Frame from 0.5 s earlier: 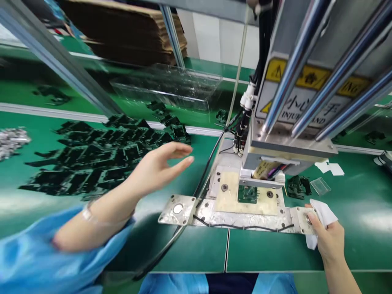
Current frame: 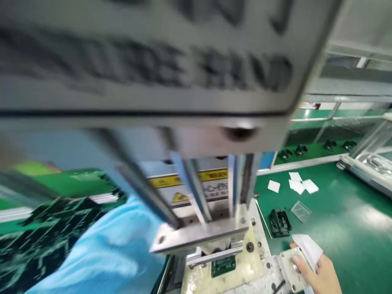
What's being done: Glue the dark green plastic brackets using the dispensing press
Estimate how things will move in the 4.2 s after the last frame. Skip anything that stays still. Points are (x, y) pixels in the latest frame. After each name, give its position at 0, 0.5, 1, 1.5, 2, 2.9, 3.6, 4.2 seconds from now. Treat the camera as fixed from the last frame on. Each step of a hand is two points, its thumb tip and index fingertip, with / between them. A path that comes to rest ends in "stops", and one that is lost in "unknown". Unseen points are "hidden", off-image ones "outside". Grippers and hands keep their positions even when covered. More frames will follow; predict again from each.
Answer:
white wiping tissue: (309, 248) (310, 250) (316, 246) (317, 247) (317, 247) (319, 249) (248, 231) outside
dark green plastic bracket: (223, 265) (223, 265) (223, 265) (223, 265) (223, 265) (223, 265) (228, 258) outside
dark green plastic bracket: (182, 185) (171, 207) (158, 235) (161, 236) (160, 237) (159, 241) (159, 241) outside
right hand: (293, 256)/(290, 248) (296, 254)/(294, 244) (302, 251)/(300, 240) (303, 251)/(302, 239) (303, 252)/(302, 240) (302, 254)/(304, 240) (227, 276)/(246, 251) outside

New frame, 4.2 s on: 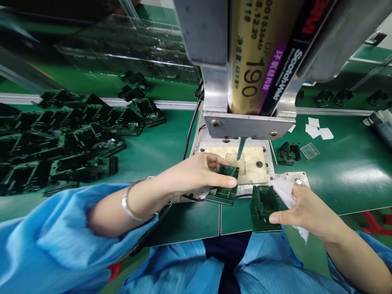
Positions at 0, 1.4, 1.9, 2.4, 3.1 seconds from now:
white wiping tissue: (285, 192) (275, 197) (326, 196) (310, 179) (322, 186)
dark green plastic bracket: (266, 208) (252, 201) (240, 220) stops
dark green plastic bracket: (223, 185) (236, 160) stops
left hand: (236, 183)/(233, 169) (161, 177)/(158, 172) unknown
right hand: (268, 214)/(272, 201) (254, 214)/(257, 187) (285, 196)/(298, 179) (297, 181)/(302, 177) (301, 180)/(307, 178)

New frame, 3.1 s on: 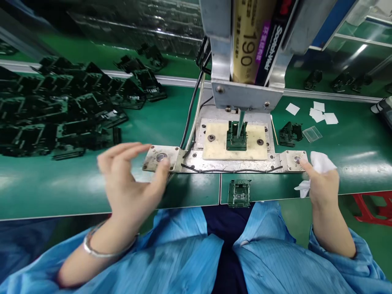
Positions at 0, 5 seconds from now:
left hand: (171, 159)/(154, 143) (173, 157)/(178, 148)

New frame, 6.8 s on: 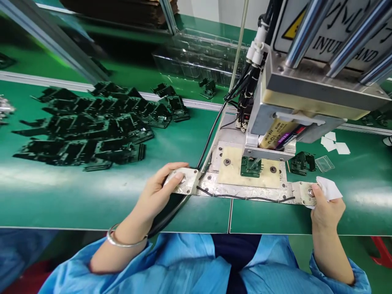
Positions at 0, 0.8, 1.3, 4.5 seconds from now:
white wiping tissue: (329, 189) (329, 188) (342, 195) (349, 204)
left hand: (184, 172)/(187, 167) (183, 173)/(186, 167) (201, 163)/(200, 147) unknown
right hand: (313, 183)/(317, 182) (313, 183)/(318, 180) (313, 183)/(324, 183) (328, 199)/(331, 195)

